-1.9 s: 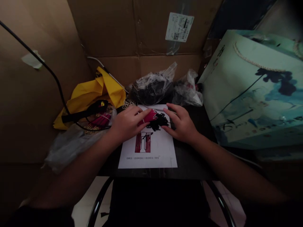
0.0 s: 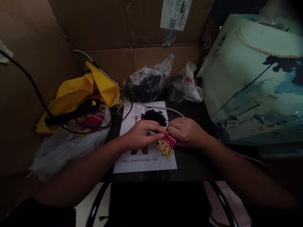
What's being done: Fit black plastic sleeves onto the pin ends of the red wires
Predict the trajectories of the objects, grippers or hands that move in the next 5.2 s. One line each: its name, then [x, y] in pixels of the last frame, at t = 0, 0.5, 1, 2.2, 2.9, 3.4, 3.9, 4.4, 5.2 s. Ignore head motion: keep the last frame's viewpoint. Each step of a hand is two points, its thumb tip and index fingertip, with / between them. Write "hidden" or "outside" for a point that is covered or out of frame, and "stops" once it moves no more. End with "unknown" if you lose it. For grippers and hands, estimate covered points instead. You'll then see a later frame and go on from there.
large bundle of red wires with gold pins: [166, 144] [166, 147] [167, 147] [175, 129] [183, 123] [179, 124] [177, 126] [174, 128] [175, 129]
pale rubber band: [169, 138] [168, 140] hidden [169, 131] [183, 122] [178, 123] [176, 125] [171, 130] [172, 138]
left hand: [163, 136]/[169, 135] [163, 137]/[164, 138] [161, 141]/[164, 139] [162, 136]/[160, 137] [169, 149]/[165, 143] [169, 150]/[161, 143] [167, 144]/[163, 135] [165, 142]/[167, 130] [166, 141]/[168, 139]
right hand: [166, 136]/[172, 134] [165, 140]/[167, 134] [164, 149]/[161, 141] [165, 128]/[168, 123] [180, 112]/[178, 112] [180, 113]/[172, 111] [177, 116]/[167, 115] [173, 120]/[166, 125] [169, 121]/[163, 122]

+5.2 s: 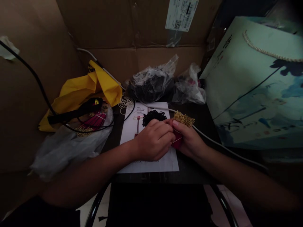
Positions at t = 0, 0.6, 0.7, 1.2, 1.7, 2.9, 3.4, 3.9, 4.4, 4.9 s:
large bundle of red wires with gold pins: [179, 131] [189, 122] [192, 120] [197, 116] [198, 116] [186, 121] [154, 127] [135, 118] [128, 112] [134, 115]
left hand: [170, 142]/[172, 140] [177, 151]/[169, 148] [178, 152]/[169, 150] [176, 163]/[166, 162] [151, 117]/[144, 121] [157, 124]/[155, 111] [164, 149]/[158, 117] [146, 127]/[148, 128] [131, 120]/[126, 117] [140, 118]/[129, 119]
right hand: [173, 122]/[167, 123] [191, 109]/[188, 113] [193, 107]/[191, 112] [204, 102]/[201, 106] [195, 105]/[196, 109] [178, 113]/[178, 115] [139, 125]/[144, 109] [129, 114]/[135, 108] [176, 122]/[177, 120] [179, 128]/[181, 129]

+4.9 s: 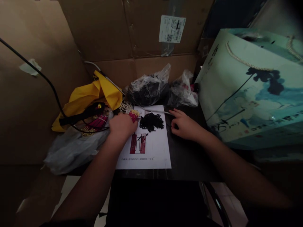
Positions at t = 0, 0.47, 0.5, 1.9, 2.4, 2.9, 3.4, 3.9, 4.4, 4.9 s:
large bundle of red wires with gold pins: [132, 117] [133, 118] [134, 118] [132, 122] [132, 122] [132, 122] [127, 123] stops
left hand: [137, 120]/[128, 121] [140, 119]/[128, 115] [140, 120]/[128, 115] [124, 128]/[118, 133] [124, 134]/[121, 136] [121, 130]/[118, 128] [115, 127]/[118, 125] [114, 124]/[117, 122] [114, 123]/[115, 123] [112, 121]/[112, 120]
right hand: [173, 129]/[175, 130] [172, 124]/[167, 120] [172, 124]/[166, 120] [171, 122]/[171, 122] [166, 105]/[168, 106] [165, 110]/[163, 108] [126, 125]/[122, 118] [122, 131]/[120, 122] [121, 128]/[122, 119] [123, 125]/[124, 118]

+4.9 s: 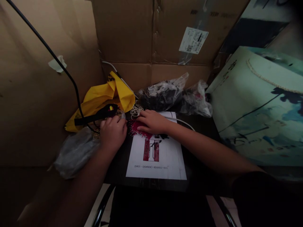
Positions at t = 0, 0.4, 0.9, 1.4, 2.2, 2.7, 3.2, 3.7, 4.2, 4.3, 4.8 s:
large bundle of red wires with gold pins: [141, 129] [141, 129] [141, 130] [141, 130] [141, 129] [147, 126] [149, 127] stops
left hand: [126, 123]/[126, 123] [125, 122]/[124, 121] [123, 121]/[124, 119] [122, 120]/[123, 118] [131, 126]/[131, 125] [143, 121]/[136, 119] [153, 124]/[139, 121] [146, 121]/[140, 121] [146, 116]/[138, 120] [147, 115]/[138, 119] [152, 120]/[140, 119]
right hand: [138, 129]/[138, 121] [137, 129]/[136, 123] [136, 130]/[136, 124] [135, 130]/[135, 124] [139, 125]/[135, 122] [180, 124]/[175, 123] [177, 128]/[173, 125] [178, 127]/[175, 126] [178, 128]/[175, 126] [177, 129]/[175, 127] [175, 129]/[172, 126]

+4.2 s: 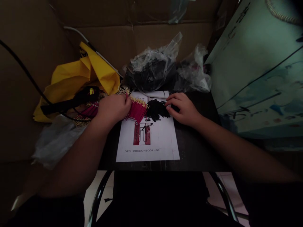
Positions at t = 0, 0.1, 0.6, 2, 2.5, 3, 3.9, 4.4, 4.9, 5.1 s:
small bunch of red wires with gold pins: hidden hidden hidden hidden hidden [125, 85] [171, 123] [170, 127] [134, 93] [127, 91]
left hand: [131, 98]/[124, 103] [131, 97]/[124, 103] [139, 102]/[125, 102] [135, 103]/[128, 103] [132, 100]/[127, 101] [129, 88]/[131, 90] [175, 131]/[173, 126] [175, 134]/[174, 132] [140, 86]/[144, 100] [132, 81]/[135, 102]
right hand: [168, 108]/[165, 107] [167, 110]/[165, 107] [166, 110]/[162, 107] [167, 109]/[163, 108] [167, 109]/[163, 108] [170, 106]/[166, 105] [170, 122]/[167, 119] [172, 134]/[167, 120] [158, 135]/[155, 121] [157, 132]/[153, 121]

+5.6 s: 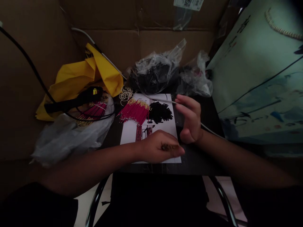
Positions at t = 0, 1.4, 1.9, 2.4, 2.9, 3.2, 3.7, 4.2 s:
small bunch of red wires with gold pins: [167, 148] [174, 159] [166, 142] [165, 133] [162, 132] stops
left hand: [185, 155]/[165, 154] [180, 170]/[164, 162] [182, 151]/[165, 150] [179, 138]/[172, 143] [178, 138]/[181, 131] [175, 137]/[178, 135] [176, 136]/[174, 135] [177, 136]/[177, 133]
right hand: [180, 131]/[171, 106] [158, 126]/[157, 124] [160, 121]/[158, 120] [175, 142]/[164, 117] [164, 146]/[158, 122] [162, 145]/[154, 129] [168, 147]/[158, 124] [169, 146]/[157, 126]

